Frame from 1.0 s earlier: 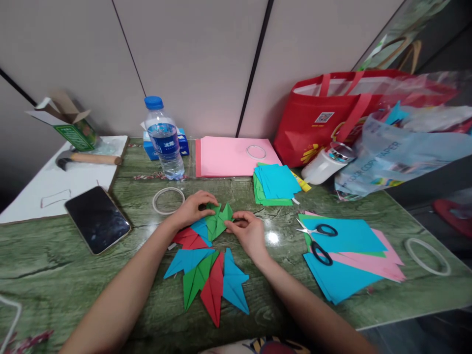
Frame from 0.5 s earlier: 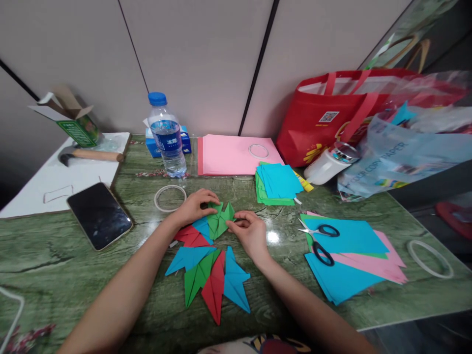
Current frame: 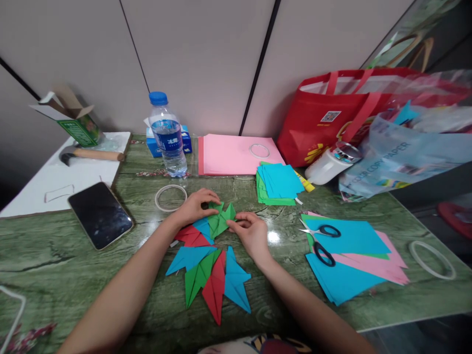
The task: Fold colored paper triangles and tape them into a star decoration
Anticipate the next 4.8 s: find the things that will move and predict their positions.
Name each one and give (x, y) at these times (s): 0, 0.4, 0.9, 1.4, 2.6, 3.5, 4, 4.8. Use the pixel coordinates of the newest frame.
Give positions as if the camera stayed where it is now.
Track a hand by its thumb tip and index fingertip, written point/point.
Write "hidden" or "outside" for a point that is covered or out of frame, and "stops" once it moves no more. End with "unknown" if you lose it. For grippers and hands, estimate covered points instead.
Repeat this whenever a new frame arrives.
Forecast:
right hand: (228, 220)/(235, 220) (227, 221)/(234, 222) (227, 223)/(229, 216) (227, 223)/(229, 218) (228, 222)/(229, 217) (226, 225)/(228, 217) (228, 221)/(224, 216) (225, 215)/(225, 212)

